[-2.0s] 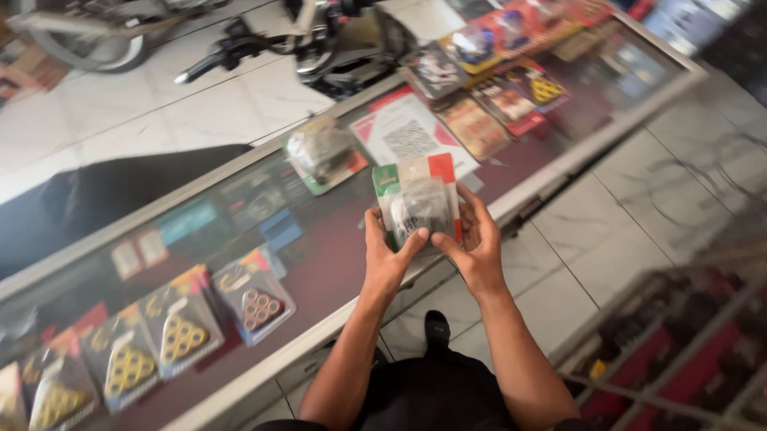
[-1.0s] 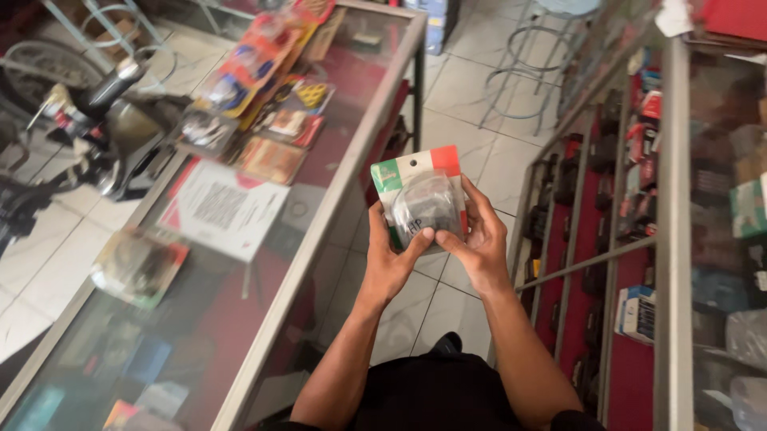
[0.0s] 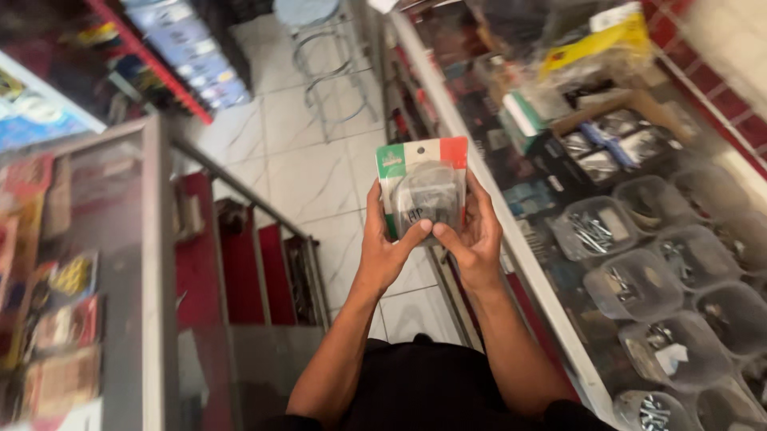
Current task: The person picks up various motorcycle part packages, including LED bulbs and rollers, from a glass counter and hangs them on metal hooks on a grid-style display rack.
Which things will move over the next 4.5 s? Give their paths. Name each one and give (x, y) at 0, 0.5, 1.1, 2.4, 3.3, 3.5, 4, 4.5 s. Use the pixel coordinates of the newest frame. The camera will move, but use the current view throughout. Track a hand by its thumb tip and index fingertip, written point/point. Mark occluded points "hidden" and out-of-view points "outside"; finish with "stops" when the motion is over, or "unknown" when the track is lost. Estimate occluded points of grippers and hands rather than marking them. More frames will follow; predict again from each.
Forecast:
green, white and red blister pack with dark part: (423, 189) (449, 159) (440, 145) (544, 139) (612, 155) (642, 130) outside outside
left hand: (429, 223)/(391, 174) (431, 172)/(417, 119) (392, 139)/(398, 92) (510, 122)/(527, 70) (595, 121)/(625, 70) (619, 90)/(650, 39) outside outside
right hand: (436, 225)/(465, 170) (435, 175)/(483, 139) (399, 148)/(443, 126) (513, 135)/(566, 121) (596, 133)/(660, 127) (620, 104)/(693, 95) outside outside

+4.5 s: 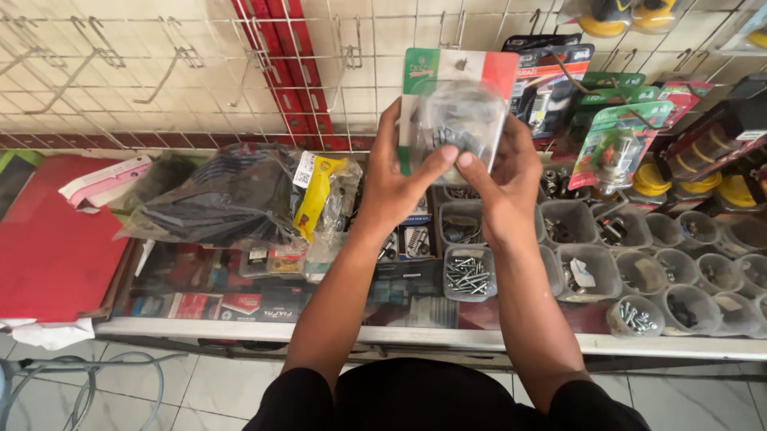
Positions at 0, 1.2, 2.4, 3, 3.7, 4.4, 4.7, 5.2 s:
green, white and red blister pack with dark part: (455, 115) (446, 88) (449, 90) (449, 90) (449, 90) hidden hidden hidden
left hand: (452, 154)/(416, 97) (436, 122)/(393, 76) (434, 140)/(384, 99) (428, 217)/(410, 178) (403, 301)/(380, 274) outside outside outside
right hand: (459, 157)/(489, 110) (445, 122)/(474, 97) (442, 145)/(476, 115) (439, 223)/(438, 189) (420, 303)/(406, 270) outside outside outside

